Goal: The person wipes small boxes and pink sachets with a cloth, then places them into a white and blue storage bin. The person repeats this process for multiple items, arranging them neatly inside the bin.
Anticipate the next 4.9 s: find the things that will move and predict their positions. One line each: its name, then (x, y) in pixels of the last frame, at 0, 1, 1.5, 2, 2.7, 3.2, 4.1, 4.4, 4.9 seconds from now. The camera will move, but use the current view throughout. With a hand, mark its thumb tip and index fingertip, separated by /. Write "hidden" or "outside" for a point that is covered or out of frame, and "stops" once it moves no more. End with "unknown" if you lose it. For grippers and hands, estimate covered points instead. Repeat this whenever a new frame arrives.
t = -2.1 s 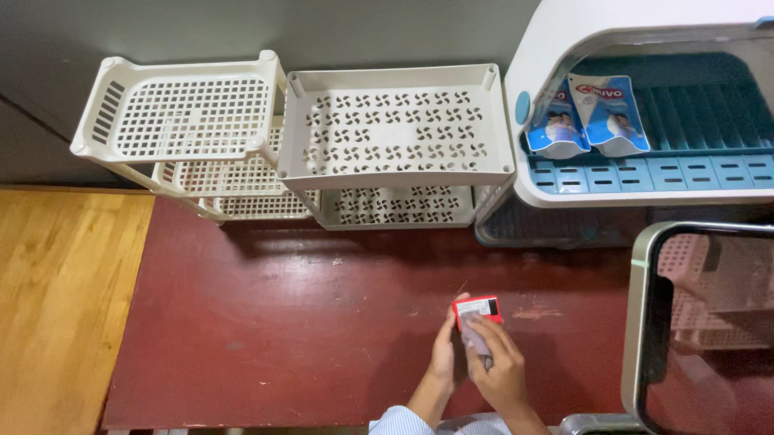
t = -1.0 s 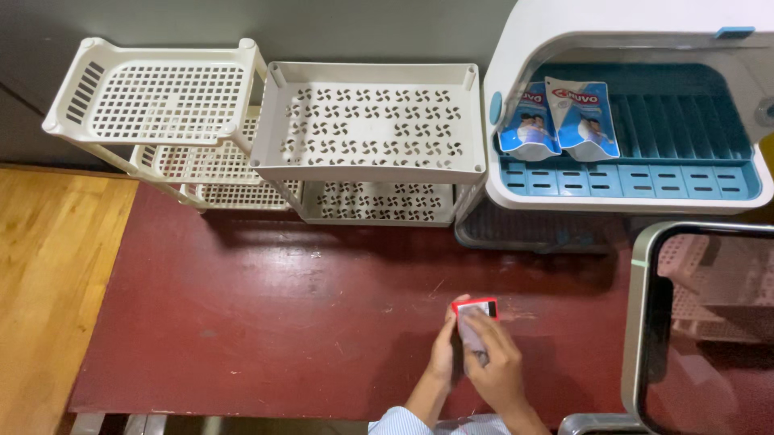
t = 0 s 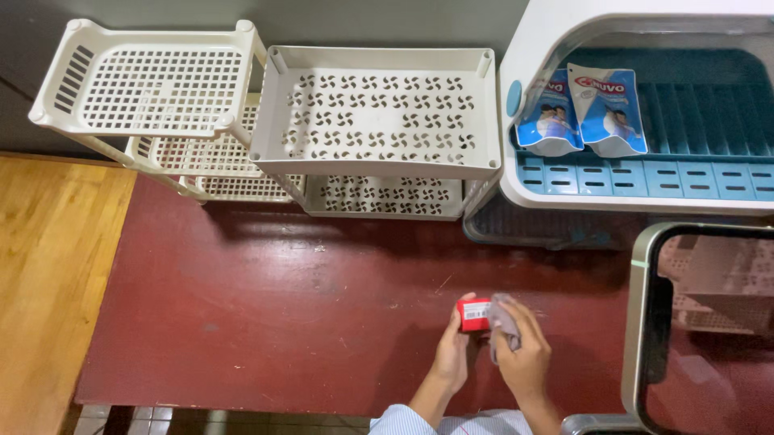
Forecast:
small grey cloth: (503, 324) (481, 326) (468, 332) (489, 326) (472, 336) (494, 328) (509, 324) (491, 329) (503, 325)
right hand: (495, 326)/(499, 303) (475, 337)/(474, 311) (469, 341)/(466, 315) (482, 332)/(482, 306) (474, 343)/(471, 316) (487, 328)/(489, 306) (501, 324)/(503, 302) (486, 332)/(486, 308) (493, 325)/(497, 302)

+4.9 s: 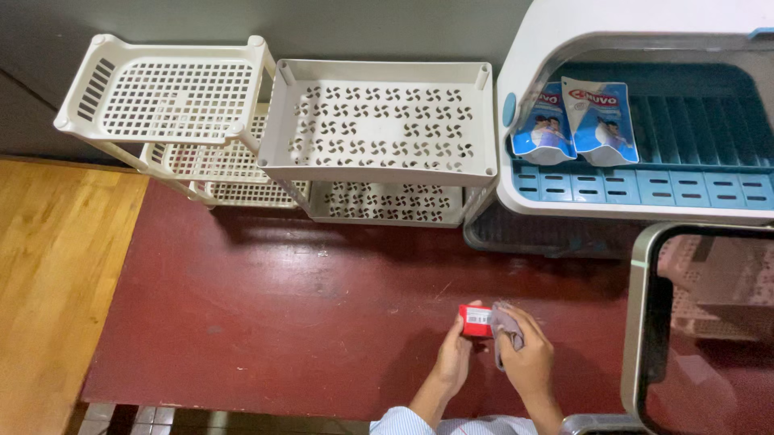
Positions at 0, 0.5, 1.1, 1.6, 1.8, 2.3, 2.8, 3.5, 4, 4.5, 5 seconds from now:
red soap box: (479, 320) (471, 318) (472, 312) (472, 309) (484, 310) (572, 226) (543, 170) (562, 173) stops
small grey cloth: (504, 329) (492, 331) (475, 337) (494, 334) (507, 334) stops
left hand: (457, 317)/(479, 304) (453, 315)/(475, 300) (450, 315)/(472, 300) (449, 305)/(468, 293) (455, 301)/(487, 301) (524, 255)/(517, 228) (528, 218)/(532, 179) (558, 270)/(555, 225) outside/(686, 418) outside outside
right hand: (496, 330)/(500, 307) (487, 333)/(490, 311) (469, 345)/(467, 318) (482, 337)/(499, 304) (493, 336)/(508, 294) (597, 226)/(602, 212) (564, 174)/(574, 165) (605, 292)/(648, 259) outside outside outside

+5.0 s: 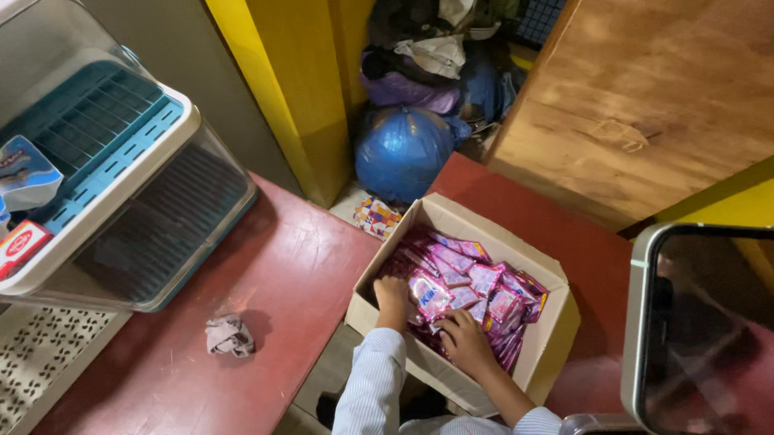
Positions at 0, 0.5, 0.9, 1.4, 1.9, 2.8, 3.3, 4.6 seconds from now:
yellow soap box: hidden hidden (421, 294) (357, 306) (198, 331) (184, 363) (196, 367) (182, 377)
small grey cloth: (229, 336) (229, 336) (229, 336) (229, 336) (229, 336) (171, 356) (187, 380) (182, 371)
left hand: (410, 303)/(402, 296) (409, 284)/(397, 267) (410, 306)/(409, 283) (334, 308)/(337, 293) (152, 350)/(192, 302) (153, 376)/(180, 338) (171, 384)/(187, 344) (154, 397)/(178, 356)
right hand: (441, 334)/(437, 325) (452, 330)/(448, 320) (449, 320)/(448, 307) (381, 293)/(370, 288) (233, 348)/(229, 333) (182, 375)/(158, 358) (197, 399)/(174, 390) (185, 389)/(152, 375)

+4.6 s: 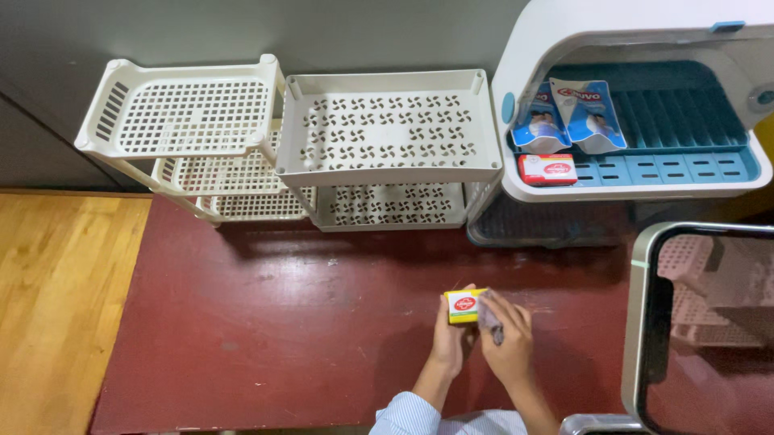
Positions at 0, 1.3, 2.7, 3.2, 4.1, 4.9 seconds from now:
yellow soap box: (466, 306) (494, 313) (487, 320) (488, 325) (492, 315) (489, 311)
small grey cloth: (490, 315) (506, 329) (514, 329) (497, 333) (487, 340) (485, 334)
left hand: (441, 297)/(473, 287) (469, 304)/(502, 291) (464, 314)/(495, 299) (466, 315)/(500, 304) (466, 311)/(499, 298) (465, 305)/(500, 298)
right hand: (478, 327)/(477, 298) (497, 342)/(498, 311) (493, 339)/(499, 311) (487, 343)/(492, 315) (483, 351)/(481, 319) (482, 345)/(479, 315)

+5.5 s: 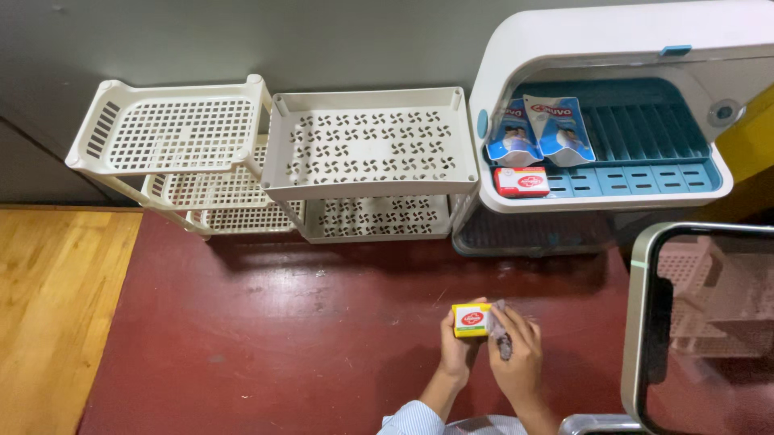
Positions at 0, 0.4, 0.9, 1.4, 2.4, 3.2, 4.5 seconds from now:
yellow soap box: (473, 319) (472, 319) (472, 318) (486, 325) (489, 335) (484, 331) (481, 325)
small grey cloth: (499, 327) (499, 328) (483, 340) (476, 354) (518, 335) (508, 335) (483, 354)
left hand: (449, 310)/(482, 301) (448, 310)/(482, 301) (448, 308)/(483, 300) (460, 318)/(493, 308) (466, 327)/(498, 313) (461, 325)/(490, 308) (455, 321)/(486, 305)
right hand: (490, 338)/(490, 309) (488, 339)/(487, 309) (482, 347)/(480, 318) (481, 364)/(475, 335) (503, 344)/(509, 320) (493, 344)/(502, 321) (485, 357)/(484, 331)

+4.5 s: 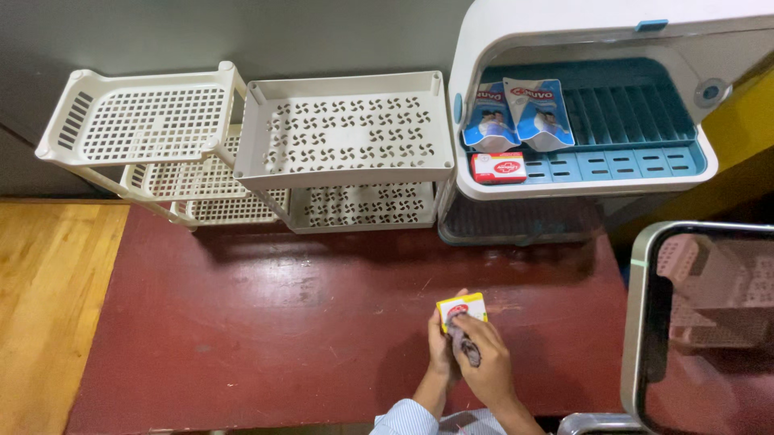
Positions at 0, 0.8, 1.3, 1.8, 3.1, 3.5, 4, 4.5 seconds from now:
small grey cloth: (463, 340) (466, 320) (472, 319) (495, 307) (472, 318) (476, 316) (455, 328) (479, 315)
right hand: (465, 343)/(465, 317) (461, 324)/(472, 297) (468, 323)/(471, 301) (488, 310)/(486, 296) (461, 322)/(470, 300) (467, 317)/(476, 297) (455, 326)/(462, 306) (462, 323)/(467, 303)

